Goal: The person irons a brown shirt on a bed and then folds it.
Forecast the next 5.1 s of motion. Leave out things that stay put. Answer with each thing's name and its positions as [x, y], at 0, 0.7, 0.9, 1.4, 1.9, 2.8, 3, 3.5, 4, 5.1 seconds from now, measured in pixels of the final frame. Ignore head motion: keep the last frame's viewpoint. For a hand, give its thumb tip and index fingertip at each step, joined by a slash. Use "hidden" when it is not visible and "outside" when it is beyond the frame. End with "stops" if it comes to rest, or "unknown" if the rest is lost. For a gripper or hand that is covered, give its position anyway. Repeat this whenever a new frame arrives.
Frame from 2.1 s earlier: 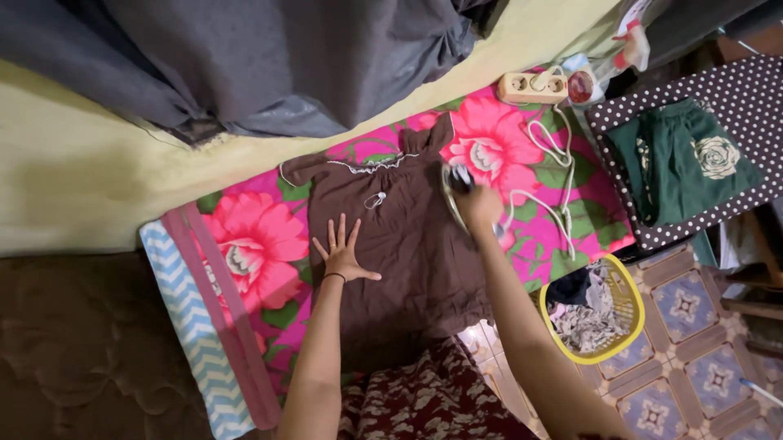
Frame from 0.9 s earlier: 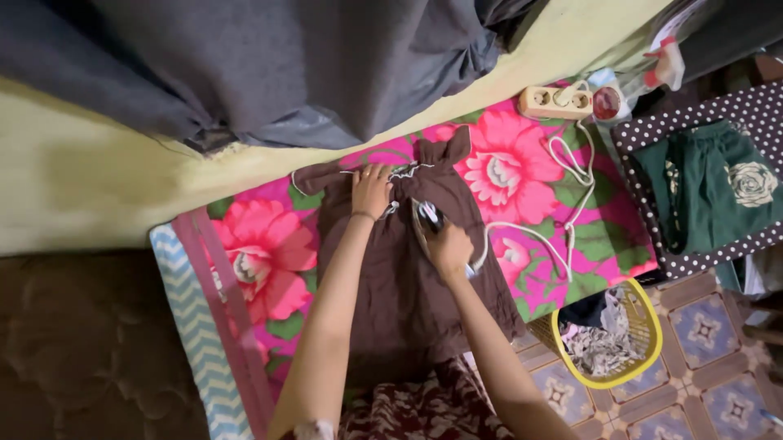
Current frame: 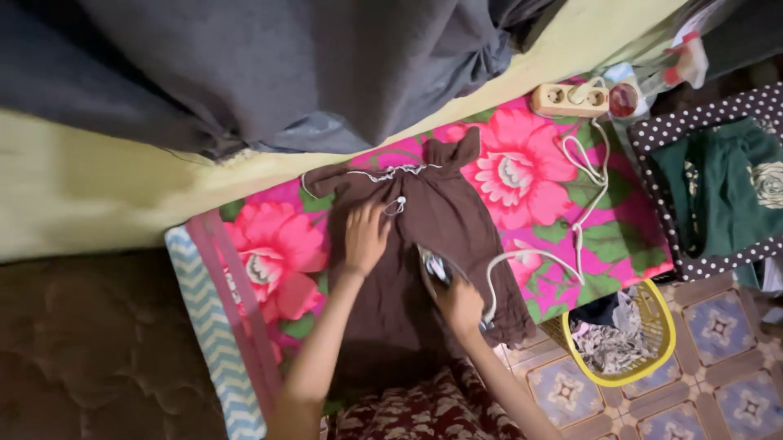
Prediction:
black electric iron with white cord: [443, 281] [450, 301] [427, 289] [416, 297] [394, 225] [385, 278] [379, 232] [442, 309] [454, 266] [432, 201]
left hand: [390, 223]/[385, 208] [368, 286]/[336, 265] [363, 282]/[352, 276] [338, 284]/[334, 286] [363, 322]/[350, 324] [362, 325]/[352, 314] [359, 323]/[350, 313] [350, 308]/[344, 320] [357, 282]/[336, 298] [344, 273]/[329, 272]
right hand: [429, 286]/[451, 284] [432, 311]/[456, 304] [416, 299]/[433, 288] [411, 311]/[424, 305] [378, 235]/[397, 223] [374, 295]/[385, 276] [365, 247]/[387, 235] [443, 325]/[447, 314] [449, 280]/[468, 274] [420, 210]/[436, 201]

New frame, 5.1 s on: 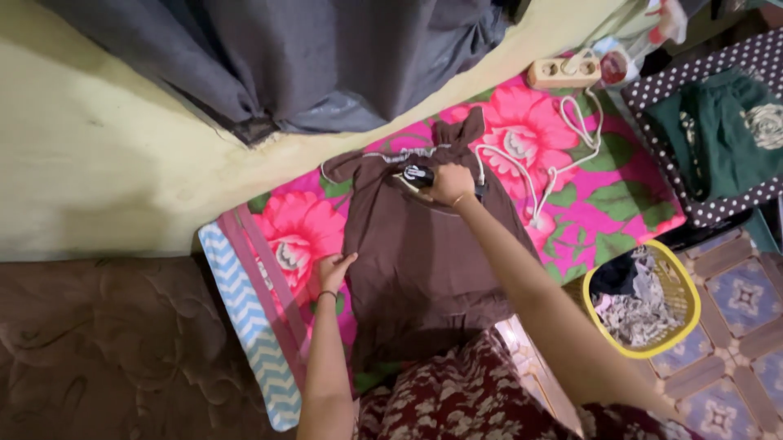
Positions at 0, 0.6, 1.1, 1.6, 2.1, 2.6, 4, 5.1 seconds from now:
brown shirt with white trim: [425, 244] [425, 244] [425, 244] [430, 236] [421, 224] [426, 228] [417, 243] [432, 243]
black electric iron with white cord: [434, 182] [520, 207] [558, 189] [558, 189] [558, 189] [558, 189] [558, 189] [532, 200]
left hand: [358, 254]/[343, 257] [358, 250]/[340, 253] [355, 252]/[340, 250] [332, 221]/[332, 220] [369, 248]/[341, 230] [328, 318]/[323, 304] [372, 310]/[375, 302] [490, 304]/[482, 298]
right hand: [423, 189]/[438, 180] [506, 213]/[529, 214] [517, 193]/[528, 183] [501, 168]/[501, 163] [502, 211]/[520, 189] [558, 250]/[559, 246] [520, 264]/[514, 262] [527, 202]/[551, 194]

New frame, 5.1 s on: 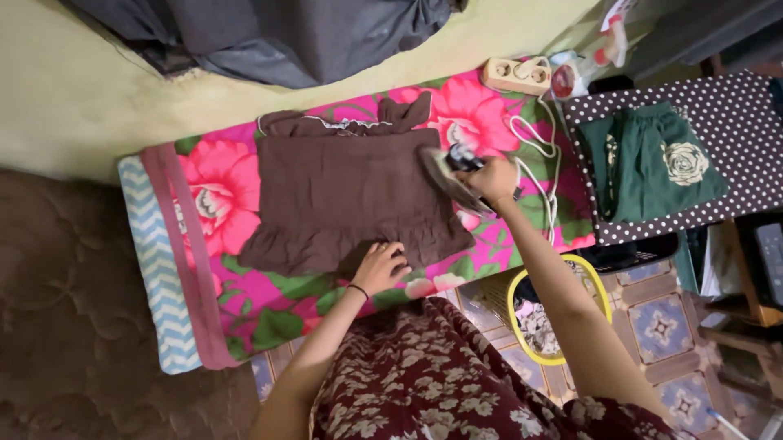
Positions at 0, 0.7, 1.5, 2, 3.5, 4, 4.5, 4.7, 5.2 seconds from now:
black electric iron with white cord: [462, 175] [429, 183] [425, 187] [381, 199] [325, 189] [345, 242] [340, 263] [342, 254] [310, 265]
left hand: [408, 270]/[403, 264] [349, 268]/[311, 215] [347, 264]/[308, 214] [338, 248]/[286, 213] [289, 227]/[276, 231] [291, 272]/[276, 269] [286, 271]/[277, 268] [282, 274]/[273, 272] [229, 243]/[227, 249]
right hand: [454, 172]/[478, 169] [417, 190]/[437, 181] [423, 195]/[432, 186] [368, 209]/[389, 199] [305, 194]/[329, 184] [326, 253]/[346, 240] [328, 277]/[339, 262] [330, 265]/[348, 253] [297, 278]/[310, 264]

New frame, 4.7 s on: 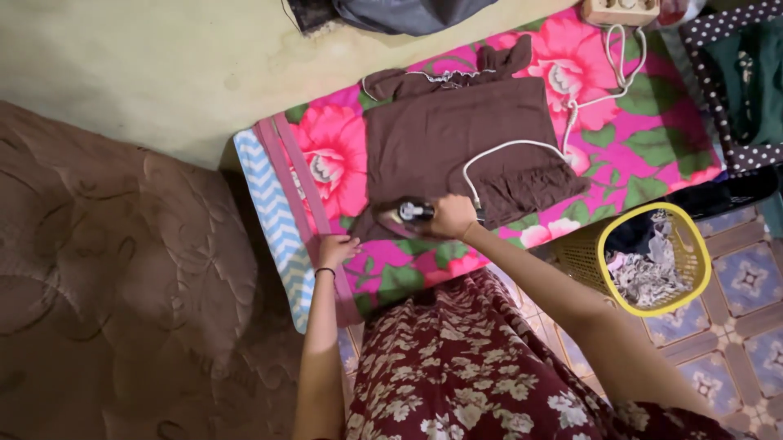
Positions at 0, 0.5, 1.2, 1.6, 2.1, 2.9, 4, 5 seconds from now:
black electric iron with white cord: [426, 216] [392, 229] [386, 176] [374, 157] [380, 139] [513, 168] [526, 147] [575, 202]
left hand: [362, 238]/[351, 236] [315, 205]/[311, 212] [360, 218]/[355, 220] [350, 217]/[344, 217] [345, 214]/[342, 216] [428, 226]/[414, 188] [445, 237]/[450, 215] [442, 214]/[432, 192]
right hand: [419, 226]/[436, 214] [387, 239]/[398, 226] [381, 192]/[401, 178] [372, 171]/[387, 165] [372, 157]/[391, 145] [488, 181]/[514, 174] [497, 158]/[514, 141] [546, 214]/[559, 207]

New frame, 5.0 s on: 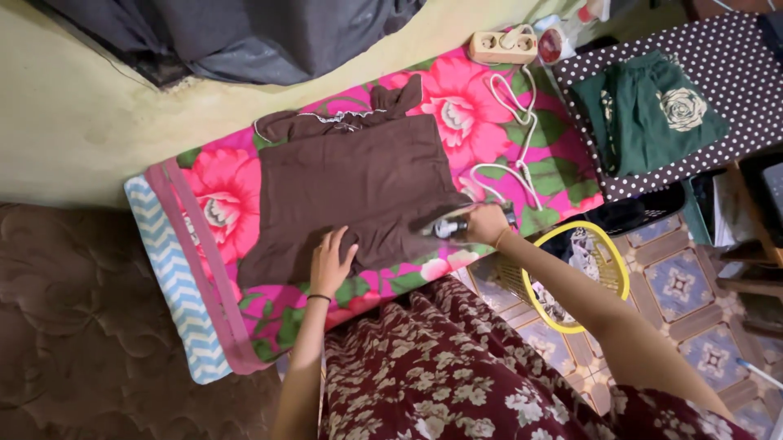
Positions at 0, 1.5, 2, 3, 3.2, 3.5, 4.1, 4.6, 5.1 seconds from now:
brown shirt with white trim: [355, 189] [360, 195] [374, 225] [368, 276] [378, 223] [378, 114] [378, 170] [380, 168] [370, 163]
black electric iron with white cord: [462, 226] [520, 132] stops
left hand: [356, 247]/[345, 226] [287, 231]/[275, 231] [324, 236]/[314, 228] [336, 295]/[336, 263] [320, 232]/[327, 212] [302, 177]/[305, 166] [328, 253]/[325, 254] [345, 224]/[332, 228] [356, 226]/[345, 213]
right hand: [459, 236]/[471, 228] [444, 205]/[447, 200] [427, 208]/[434, 206] [442, 270]/[434, 241] [449, 216]/[443, 214] [455, 162]/[468, 127] [463, 280]/[466, 280] [434, 221]/[438, 221] [384, 238]/[389, 220]

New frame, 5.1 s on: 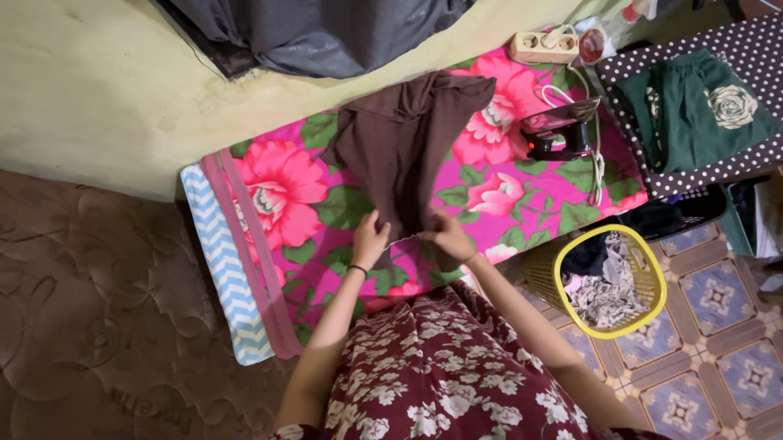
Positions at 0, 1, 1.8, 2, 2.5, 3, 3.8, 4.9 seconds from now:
brown shirt with white trim: [406, 159] [377, 210] [503, 211] [471, 214] [443, 219] [400, 142] [425, 201] [439, 207]
left hand: [388, 222]/[377, 209] [353, 221]/[362, 219] [394, 249]/[401, 251] [364, 256]/[367, 259] [354, 277]/[353, 266] [289, 210]/[294, 200] [349, 291]/[355, 275] [354, 205]/[346, 209]
right hand: [417, 233]/[421, 217] [467, 126]/[454, 129] [613, 260]/[614, 263] [549, 200]/[576, 182] [463, 153]/[448, 129] [505, 83]/[510, 79] [525, 212]/[531, 212] [509, 121]/[514, 119]

